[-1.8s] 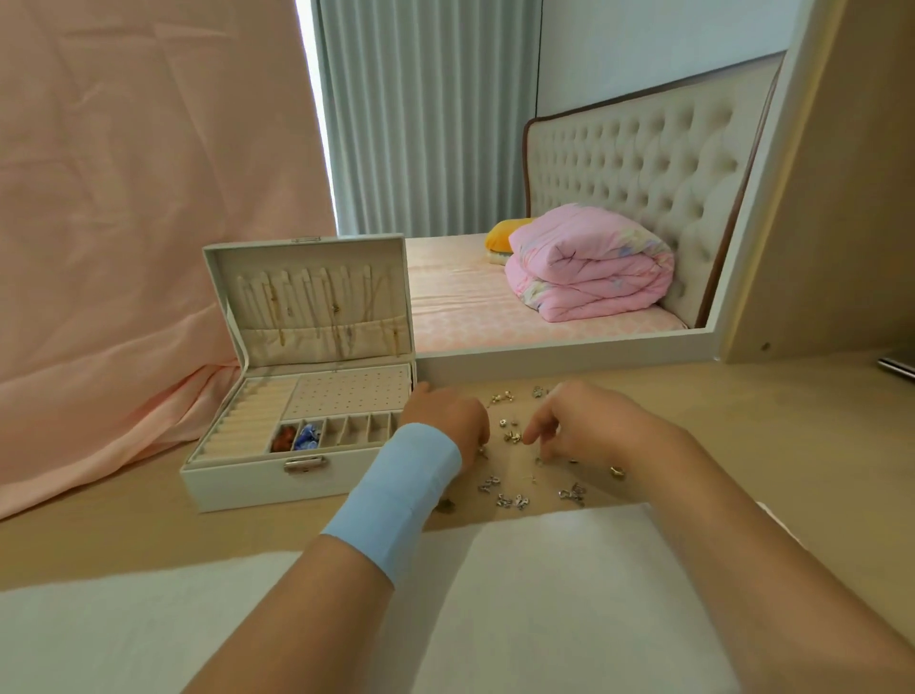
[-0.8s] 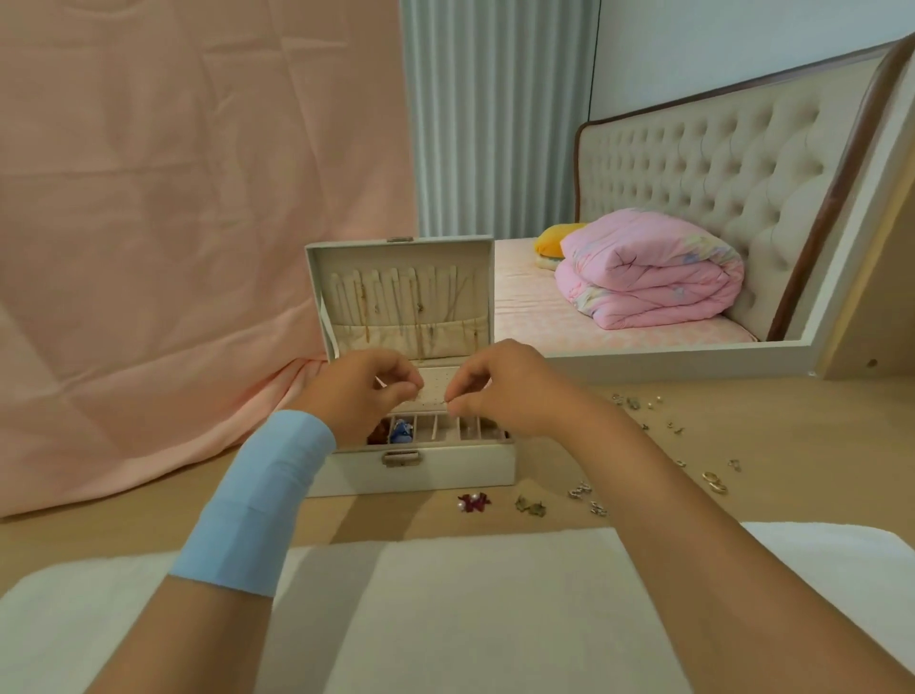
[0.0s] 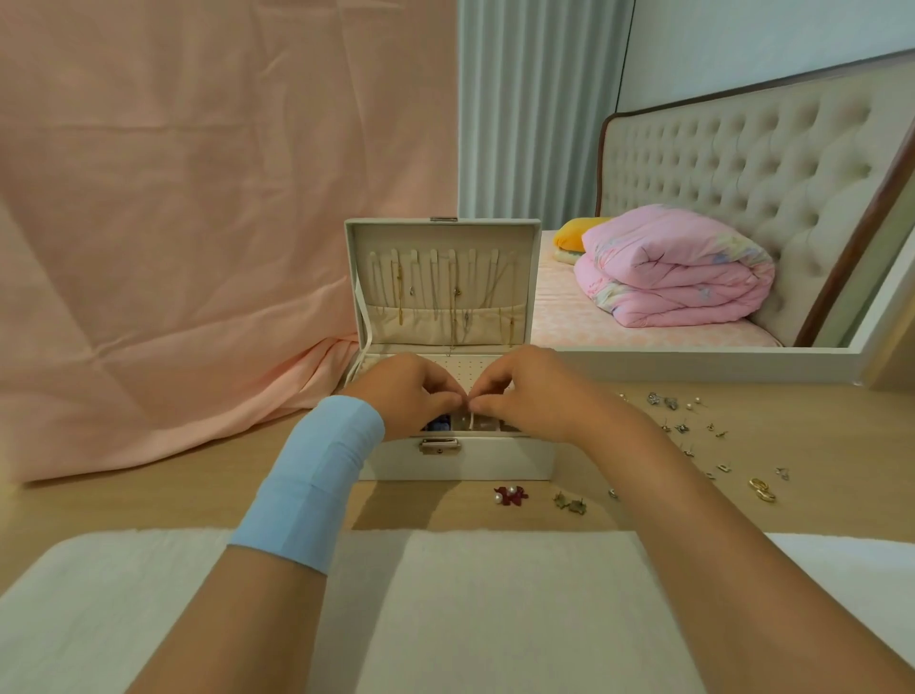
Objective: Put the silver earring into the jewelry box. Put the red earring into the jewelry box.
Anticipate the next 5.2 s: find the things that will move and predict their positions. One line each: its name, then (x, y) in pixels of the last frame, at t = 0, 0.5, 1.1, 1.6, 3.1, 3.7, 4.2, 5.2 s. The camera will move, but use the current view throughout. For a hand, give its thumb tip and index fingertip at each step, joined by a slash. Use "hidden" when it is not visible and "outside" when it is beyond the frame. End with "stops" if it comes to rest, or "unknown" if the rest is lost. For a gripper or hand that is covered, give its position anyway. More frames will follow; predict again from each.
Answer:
red earring with pearl: (518, 495) (518, 495) (518, 495) (518, 495) (518, 495) (510, 477) (503, 460) (416, 340)
red earring with pearl: (502, 495) (502, 495) (502, 495) (502, 495) (502, 495) (498, 481) (495, 467) hidden
left hand: (460, 398)/(468, 403) (462, 403)/(466, 407) (465, 406)/(466, 408) (449, 399)/(460, 409) (498, 444)/(495, 441) (509, 498)/(512, 493) (501, 478)/(509, 456) (403, 344)/(412, 331)
right hand: (469, 401)/(466, 408) (468, 401)/(462, 406) (485, 403)/(458, 387) (483, 413)/(458, 412) (508, 465)/(495, 452) (512, 489)/(508, 490) (513, 450)/(504, 448) (418, 337)/(414, 333)

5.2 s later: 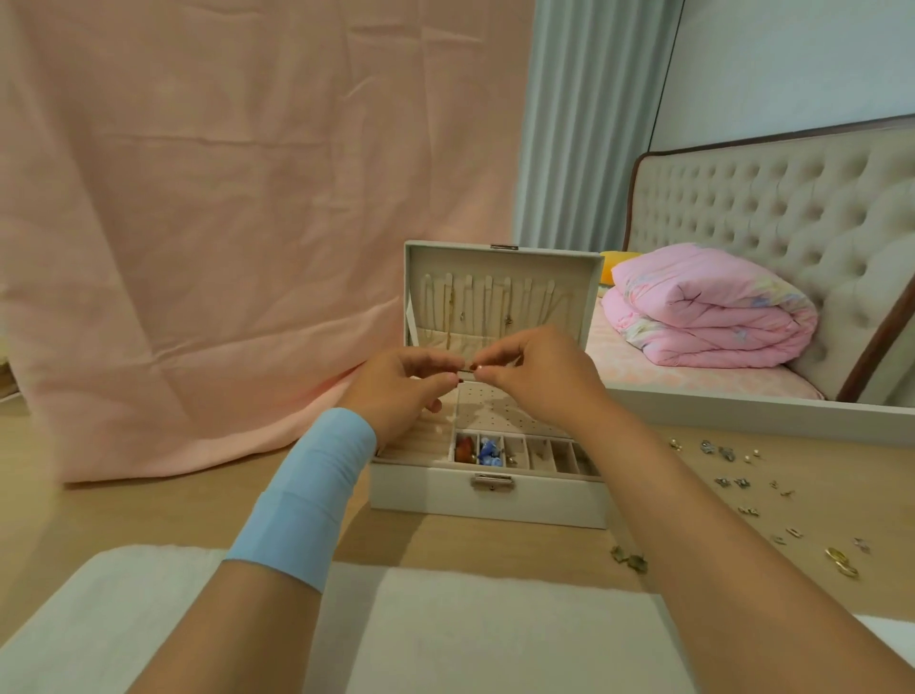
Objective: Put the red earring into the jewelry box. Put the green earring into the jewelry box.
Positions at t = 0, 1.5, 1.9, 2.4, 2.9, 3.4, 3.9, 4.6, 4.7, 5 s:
red earring with pearl: (470, 368) (472, 389) stops
red earring with pearl: hidden (464, 330) (480, 329) (478, 376) (478, 386) stops
green earring: (636, 564) (636, 564) (636, 564) (636, 564) (636, 564) (636, 564) (636, 564) (631, 555) (633, 552) (632, 526)
left hand: (459, 372)/(469, 359) (456, 324)/(462, 328) (476, 331)/(484, 339) (463, 380)/(475, 370) (461, 386)/(478, 382) (463, 387)/(478, 377) (549, 384)/(557, 374) (639, 545)/(640, 525) (645, 546)/(640, 527) (623, 534)/(624, 537)
right hand: (473, 366)/(469, 360) (461, 344)/(453, 316) (482, 335)/(475, 318) (487, 380)/(477, 374) (485, 383)/(474, 382) (482, 393)/(477, 392) (569, 394)/(564, 391) (648, 569)/(644, 566) (648, 569)/(650, 568) (661, 534)/(654, 541)

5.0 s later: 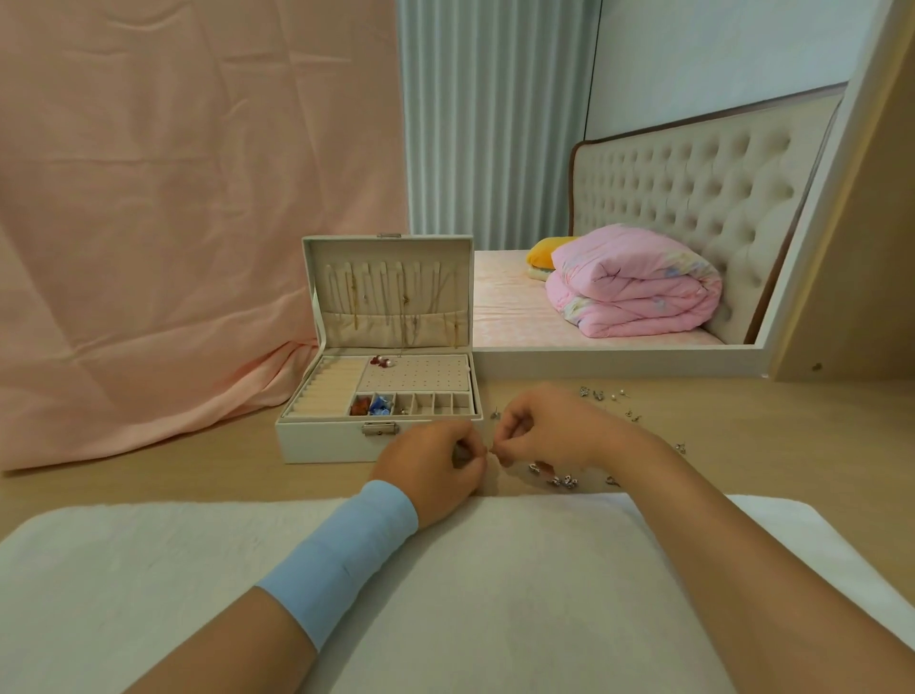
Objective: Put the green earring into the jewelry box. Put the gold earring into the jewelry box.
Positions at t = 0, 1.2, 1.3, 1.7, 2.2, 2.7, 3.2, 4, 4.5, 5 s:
green earring: (492, 449) (376, 316) (368, 314) (366, 331) (369, 362) (374, 371) stops
green earring: hidden hidden hidden hidden hidden (353, 331) (358, 329) (379, 369) stops
left hand: (480, 454)/(483, 457) (368, 309)/(377, 316) (358, 308)/(368, 316) (338, 322)/(344, 331) (339, 326)/(343, 333) (345, 320)/(351, 326) (351, 317)/(364, 327) (365, 371)/(380, 363) (365, 371)/(380, 359) (377, 364)/(383, 353)
right hand: (509, 451)/(501, 455) (374, 324)/(366, 305) (365, 323)/(357, 304) (364, 330)/(359, 323) (364, 359)/(366, 360) (352, 340)/(346, 319) (356, 335)/(352, 315) (377, 358)/(378, 360) (381, 366)/(376, 372) (433, 344)/(413, 338)

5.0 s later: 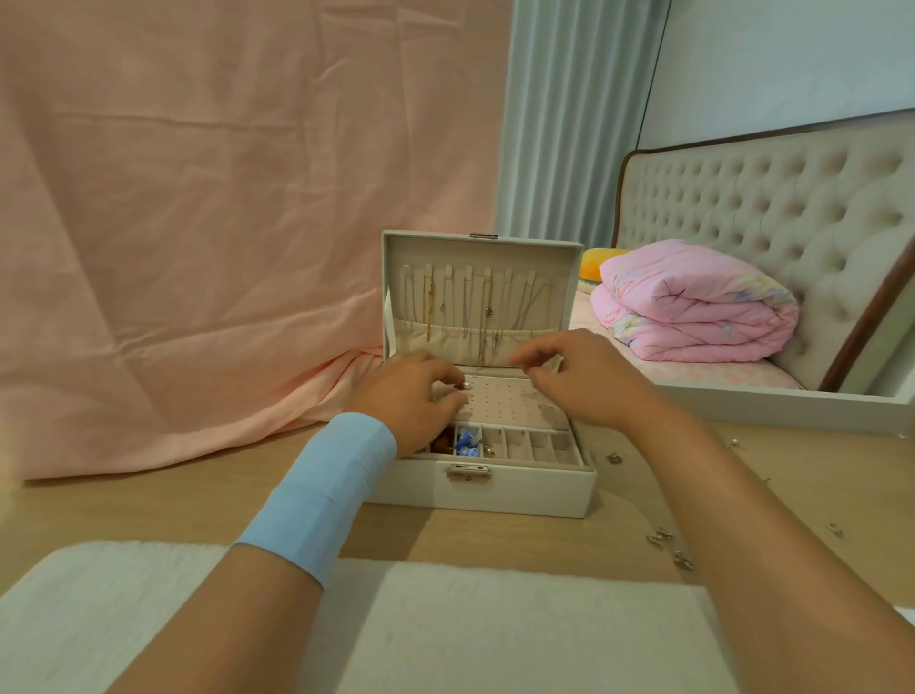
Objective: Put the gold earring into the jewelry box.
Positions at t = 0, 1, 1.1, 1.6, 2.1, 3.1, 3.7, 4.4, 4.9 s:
small silver stud earring: (615, 458) (615, 458) (615, 458) (599, 460) (595, 387) (462, 340) (461, 344) (448, 397) (448, 399)
left hand: (463, 389)/(467, 375) (614, 414)/(607, 396) (610, 411)/(605, 397) (592, 398)/(592, 397) (586, 384)/(586, 378) (456, 332)/(463, 347) (450, 337)/(454, 350) (409, 335)/(424, 344) (423, 338)/(424, 341)
right hand: (531, 370)/(506, 361) (604, 405)/(599, 412) (601, 404)/(594, 409) (589, 458)/(586, 457) (591, 385)/(582, 388) (464, 338)/(460, 340) (469, 344)/(462, 339) (446, 392)/(441, 388) (450, 398)/(443, 402)

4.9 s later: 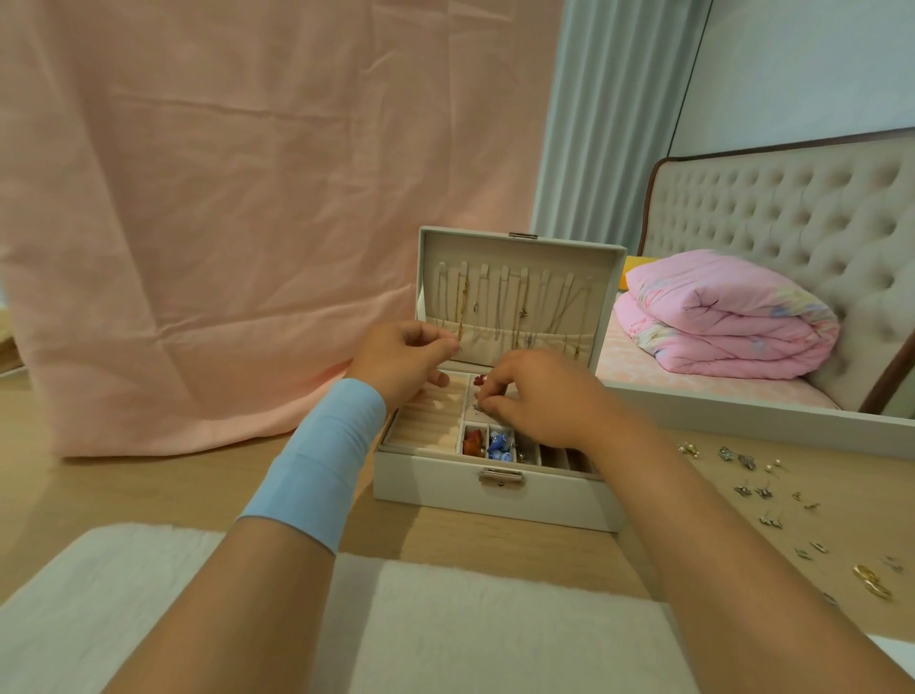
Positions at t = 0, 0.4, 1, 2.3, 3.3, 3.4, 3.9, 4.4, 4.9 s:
small silver stud earring: hidden (484, 351) (486, 408) stops
small gold stud earring: (677, 450) (677, 450) (677, 450) (677, 450) hidden hidden hidden (534, 330) (545, 337)
left hand: (457, 337)/(457, 340) (486, 339)/(485, 352) (476, 403)/(483, 400) (662, 440)/(673, 437) (676, 418)/(679, 423) (669, 412)/(673, 409) (605, 386)/(606, 397) (526, 324)/(530, 346) (542, 337)/(548, 341)
right hand: (481, 399)/(473, 403) (472, 361)/(471, 339) (487, 408)/(487, 404) (706, 452)/(680, 445) (693, 448)/(675, 443) (677, 441)/(662, 426) (606, 395)/(606, 382) (532, 343)/(527, 323) (549, 338)/(546, 329)

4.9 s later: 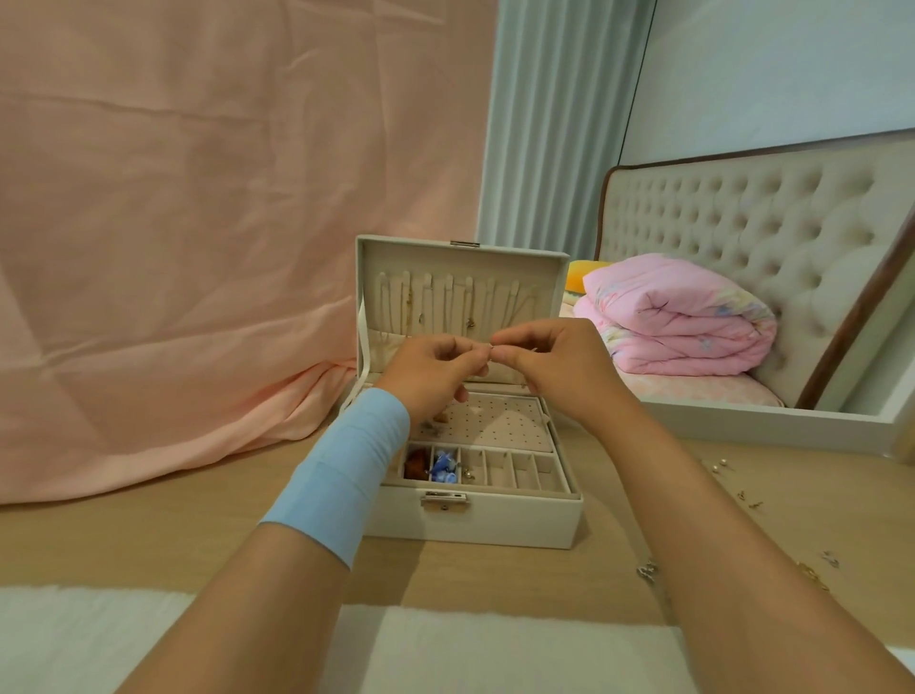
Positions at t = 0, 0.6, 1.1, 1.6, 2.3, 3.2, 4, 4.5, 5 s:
small gold stud earring: (489, 349) (527, 401) hidden hidden hidden (543, 412) (543, 412) hidden hidden
small gold stud earring: hidden hidden hidden (501, 348) (530, 409) (540, 417) (540, 417) hidden hidden
silver bow earring: (648, 571) (648, 571) (648, 571) (648, 571) (648, 571) (648, 571) (649, 507) (594, 470) (474, 408)
left hand: (487, 349)/(493, 353) (474, 353)/(474, 353) (479, 342)/(482, 347) (497, 336)/(508, 344) (521, 421)/(513, 411) (660, 542)/(653, 526) (678, 535)/(661, 534) (577, 476)/(604, 469) (484, 408)/(490, 416)
right hand: (494, 350)/(490, 340) (531, 395)/(524, 394) (525, 383)/(516, 373) (506, 350)/(505, 340) (536, 405)/(529, 413) (671, 548)/(651, 535) (661, 517)/(656, 520) (607, 480)/(604, 477) (469, 405)/(493, 419)

